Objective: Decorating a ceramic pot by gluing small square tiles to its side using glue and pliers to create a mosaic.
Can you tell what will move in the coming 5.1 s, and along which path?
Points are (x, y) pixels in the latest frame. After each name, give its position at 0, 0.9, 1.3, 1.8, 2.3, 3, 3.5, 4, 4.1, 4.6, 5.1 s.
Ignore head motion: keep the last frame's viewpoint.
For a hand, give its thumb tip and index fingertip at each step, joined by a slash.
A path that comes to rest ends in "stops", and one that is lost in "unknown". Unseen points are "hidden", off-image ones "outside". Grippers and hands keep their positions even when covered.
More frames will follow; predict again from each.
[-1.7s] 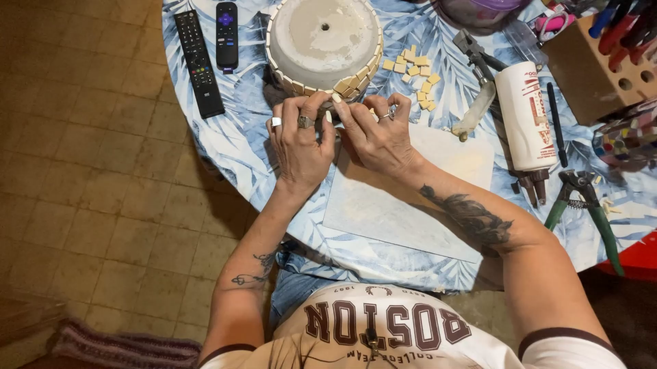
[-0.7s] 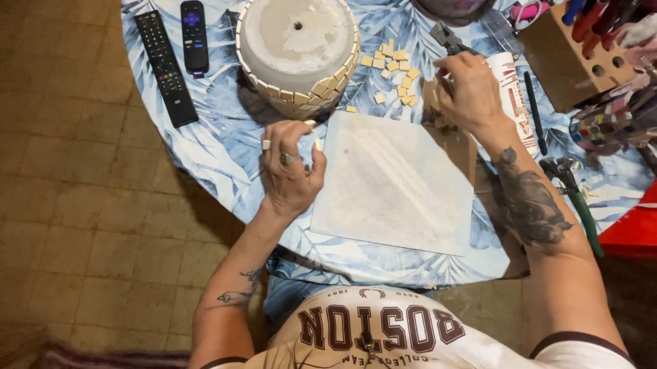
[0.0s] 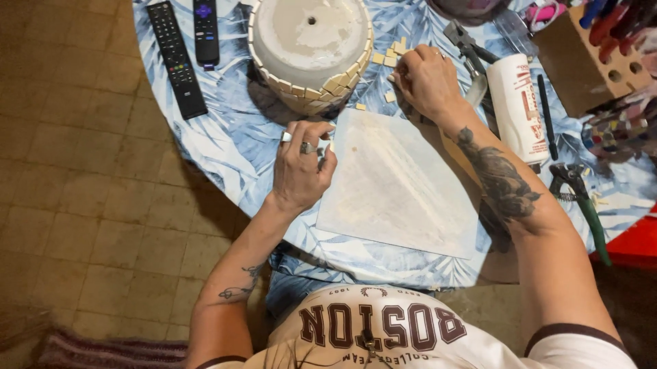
green-handled tile nippers: (577, 200) (577, 200) (577, 200) (577, 200) (577, 200) (577, 200) (577, 200) (627, 216) (646, 228) (593, 213) (504, 204)
small yellow square tile: hidden (392, 92) (380, 101) (323, 98) (316, 110) (379, 151) (432, 148) (421, 153) stops
left hand: (326, 146)/(330, 128) (324, 148)/(328, 130) (324, 148)/(327, 131) (308, 129)/(304, 108) (313, 116)/(318, 116) (371, 151)/(365, 163) (430, 148)/(433, 147) (411, 153)/(421, 155) (415, 152)/(427, 151) (414, 152)/(427, 146) (416, 156)/(426, 142)
right hand: (397, 72)/(405, 69) (388, 99)/(391, 89) (379, 105)/(382, 83) (331, 98)/(331, 87) (323, 117)/(320, 103) (532, 105)/(533, 83) (532, 212)/(605, 202) (597, 235)/(637, 217) (599, 233)/(625, 205) (537, 227)/(543, 196) (484, 219)/(489, 207)

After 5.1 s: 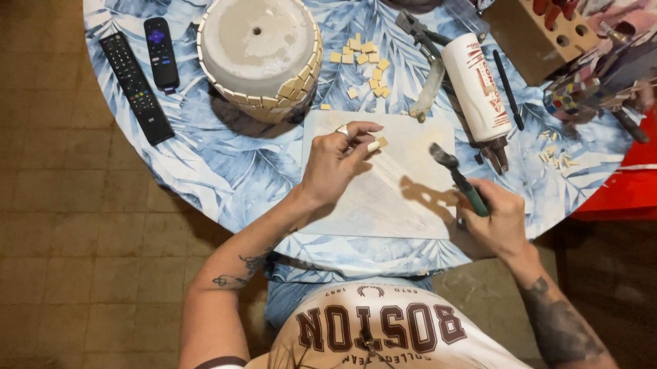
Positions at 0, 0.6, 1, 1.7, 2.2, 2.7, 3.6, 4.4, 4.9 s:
green-handled tile nippers: (460, 180) (422, 154) (423, 155) (440, 140) (444, 139) (443, 141) (427, 150) (425, 148) (421, 147)
right hand: (458, 198)/(460, 186) (448, 172)/(438, 149) (444, 171)/(438, 149) (454, 166)/(449, 142) (454, 165)/(452, 143) (453, 164)/(451, 145) (452, 169)/(447, 143) (445, 170)/(444, 143) (440, 166)/(440, 144)

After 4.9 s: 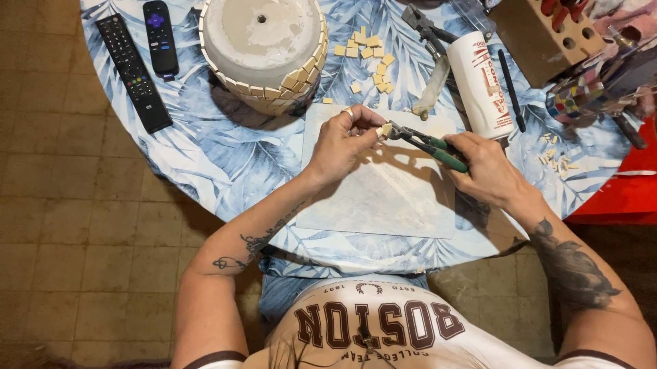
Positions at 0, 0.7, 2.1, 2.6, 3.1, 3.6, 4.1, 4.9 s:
green-handled tile nippers: (427, 145) (429, 148) (427, 149) (426, 147) (425, 147) (424, 147) (424, 147) (551, 150)
left hand: (378, 134)/(380, 124) (381, 128)/(380, 144) (380, 130)/(378, 146) (378, 128)/(377, 144) (377, 131)/(376, 145) (376, 131)/(375, 145) (375, 131)/(375, 147) (380, 127)/(364, 146)
right hand: (443, 165)/(443, 142) (452, 168)/(445, 145) (445, 167)/(443, 145) (446, 168)/(443, 143) (444, 168)/(445, 154) (444, 166)/(445, 155) (445, 168)/(448, 159) (526, 167)/(575, 152)

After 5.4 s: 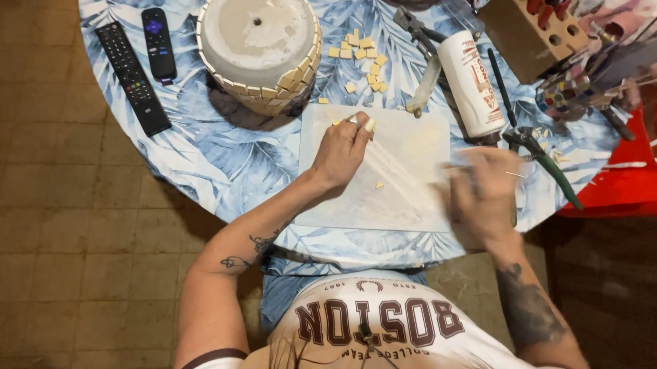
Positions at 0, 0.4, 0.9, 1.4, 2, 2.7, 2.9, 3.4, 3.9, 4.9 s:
small yellow square tile: hidden hidden hidden (368, 123) (379, 124) (383, 133) (380, 133) hidden hidden hidden
tiny yellow tile fragment: (380, 184) (378, 183) (372, 89) hidden hidden hidden hidden hidden hidden hidden
left hand: (368, 123)/(366, 141) (359, 122)/(362, 139) (356, 121)/(360, 140) (359, 124)/(370, 138) (366, 135)/(381, 113) (375, 141)/(380, 127) (374, 141)/(377, 130) (379, 216)/(384, 194) (392, 240)/(386, 196) (393, 250)/(387, 198)
right hand: (449, 173)/(455, 163) (379, 185)/(379, 182) (381, 99)/(373, 92) (384, 106)/(369, 112) (386, 122)/(390, 109) (392, 120)/(390, 124) (384, 131)/(378, 145) (422, 187)/(428, 184) (354, 128)/(366, 133) (405, 180)/(416, 184)

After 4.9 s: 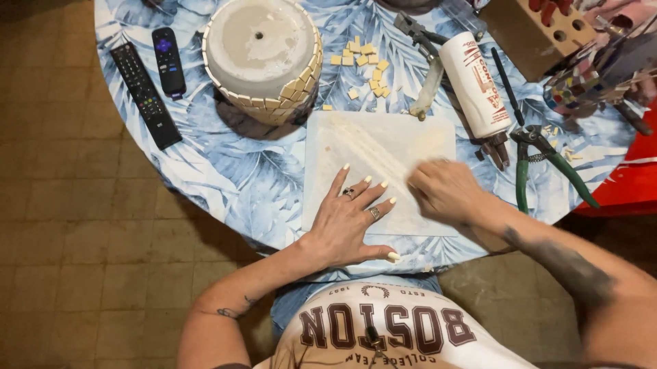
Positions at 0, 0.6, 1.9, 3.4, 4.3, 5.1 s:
left hand: (399, 256)/(392, 203) (396, 257)/(391, 204) (398, 258)/(391, 203) (381, 225)/(384, 195) stops
right hand: (409, 185)/(421, 189) (416, 189)/(425, 194) (398, 176)/(409, 180) (429, 203)/(438, 205) (361, 147)/(369, 149) (357, 142)/(368, 145)

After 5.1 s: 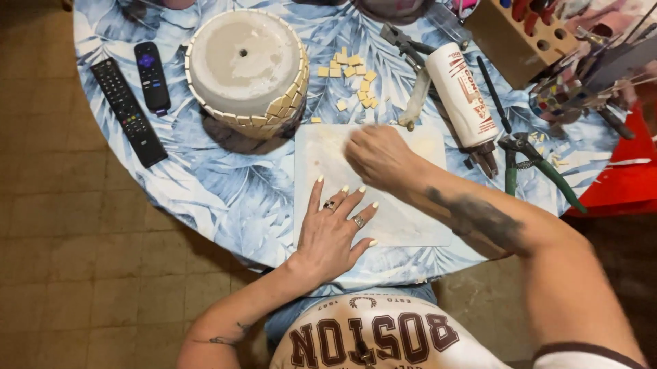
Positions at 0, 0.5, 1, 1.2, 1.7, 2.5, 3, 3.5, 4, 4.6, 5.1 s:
small yellow square tile: hidden hidden (412, 179) (405, 169) (402, 172) hidden hidden (398, 190) (395, 185) (392, 191) (391, 191)
left hand: (374, 239)/(375, 208) (373, 238)/(375, 206) (382, 227)/(379, 194) (402, 195)/(393, 151) (394, 192)/(399, 161) (372, 232)/(375, 208) (372, 235)/(376, 209) (395, 206)/(392, 174) (387, 198)/(391, 177) (384, 201)/(387, 187) (387, 206)/(387, 183)
right hand: (347, 154)/(358, 157) (344, 144)/(351, 149) (419, 184)/(425, 190) (410, 165)/(408, 183) (407, 168)/(402, 187) (416, 201)/(425, 207) (358, 165)/(369, 167) (408, 177)/(393, 192) (401, 188)/(380, 193) (404, 188)/(387, 207) (398, 185)/(388, 193)

